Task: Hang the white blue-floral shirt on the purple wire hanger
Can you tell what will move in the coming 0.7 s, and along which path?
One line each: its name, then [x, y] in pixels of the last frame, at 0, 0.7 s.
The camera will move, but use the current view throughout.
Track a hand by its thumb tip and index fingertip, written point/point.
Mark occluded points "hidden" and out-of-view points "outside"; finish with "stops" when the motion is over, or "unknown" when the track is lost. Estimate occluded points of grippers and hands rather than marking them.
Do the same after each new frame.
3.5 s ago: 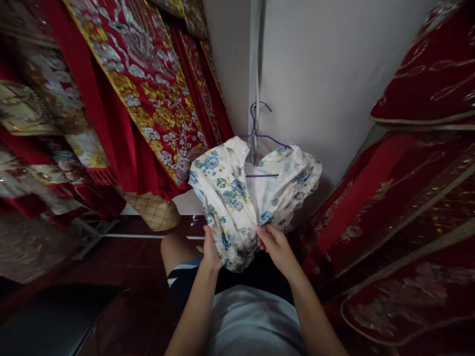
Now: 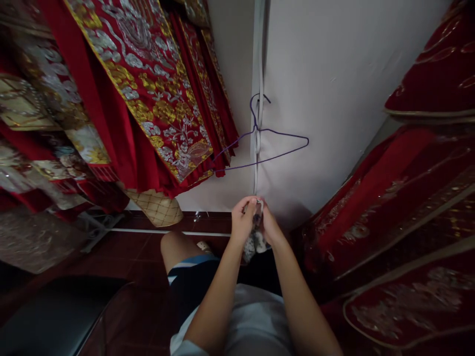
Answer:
white blue-floral shirt: [257, 225] [261, 214]
left hand: [255, 199]/[258, 201] [224, 215]/[220, 220]

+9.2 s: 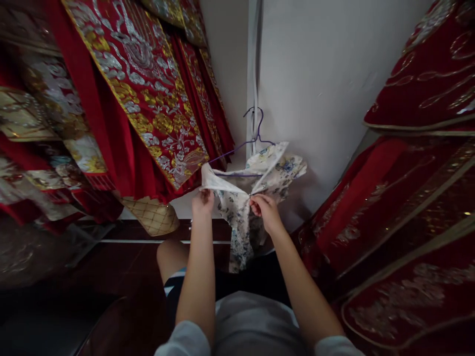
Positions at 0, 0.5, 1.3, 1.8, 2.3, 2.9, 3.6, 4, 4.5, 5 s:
white blue-floral shirt: [249, 196] [260, 213] [259, 228] [233, 222] [246, 212] [249, 209] [255, 208] [251, 204] [266, 202] [258, 201]
purple wire hanger: [251, 158] [251, 158] [251, 158] [263, 149] [272, 153] [269, 157] [260, 153] stops
right hand: [253, 197]/[253, 204] [276, 212]/[277, 214] [261, 188]/[265, 190] [249, 167]/[249, 165] [272, 170]/[278, 181] [263, 175]/[268, 188] [301, 180]/[316, 154] [300, 174]/[299, 166] unknown

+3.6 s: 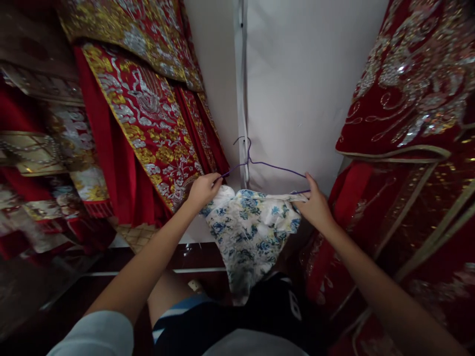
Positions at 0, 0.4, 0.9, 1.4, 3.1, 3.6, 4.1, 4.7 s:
white blue-floral shirt: [251, 229] [247, 226] [261, 224] [253, 223] hidden [234, 220] [243, 217] [245, 211]
left hand: [221, 179]/[223, 179] [222, 178]/[221, 179] [221, 180]/[223, 184] [205, 186]/[207, 189] unknown
right hand: [291, 200]/[303, 176] [290, 194]/[289, 187] unknown

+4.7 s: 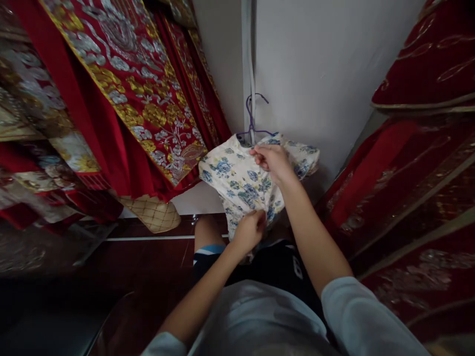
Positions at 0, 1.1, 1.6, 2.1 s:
white blue-floral shirt: [251, 183] [250, 196] [256, 222] [269, 226]
right hand: [253, 146]/[252, 154] [256, 199]/[255, 206] [261, 198]/[251, 207] [266, 210]/[267, 204]

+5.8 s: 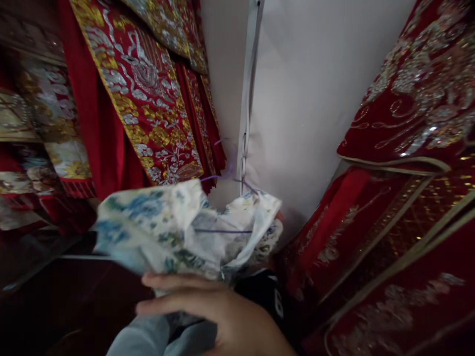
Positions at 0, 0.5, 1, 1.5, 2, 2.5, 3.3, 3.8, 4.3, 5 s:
white blue-floral shirt: hidden hidden [229, 209] [231, 209] [237, 208] [231, 210] [232, 209] [248, 227] [244, 261] [227, 233]

